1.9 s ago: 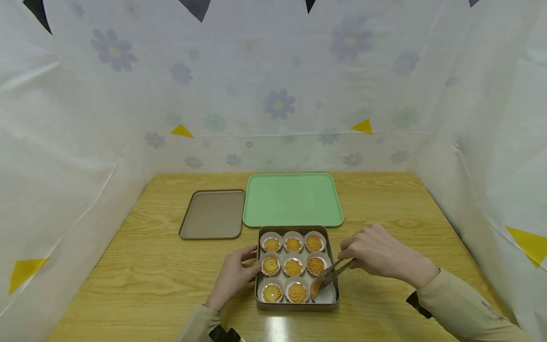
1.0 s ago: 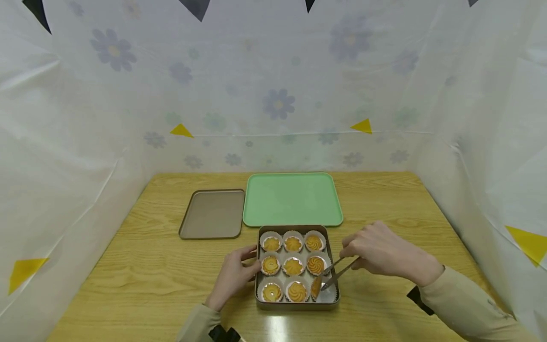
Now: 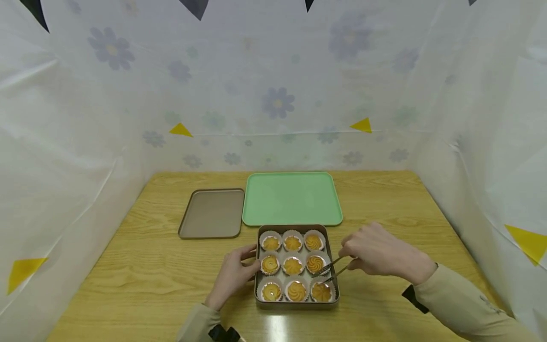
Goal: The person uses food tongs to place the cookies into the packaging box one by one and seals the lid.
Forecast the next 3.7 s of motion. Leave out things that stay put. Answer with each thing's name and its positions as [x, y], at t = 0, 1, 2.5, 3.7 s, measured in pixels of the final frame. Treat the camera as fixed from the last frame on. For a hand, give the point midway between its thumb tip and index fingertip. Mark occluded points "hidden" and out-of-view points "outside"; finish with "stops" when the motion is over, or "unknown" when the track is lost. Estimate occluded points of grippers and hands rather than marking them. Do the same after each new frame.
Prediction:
metal food tongs: [338, 266] [371, 214] stops
right hand: [346, 266] [373, 219] [373, 227] unknown

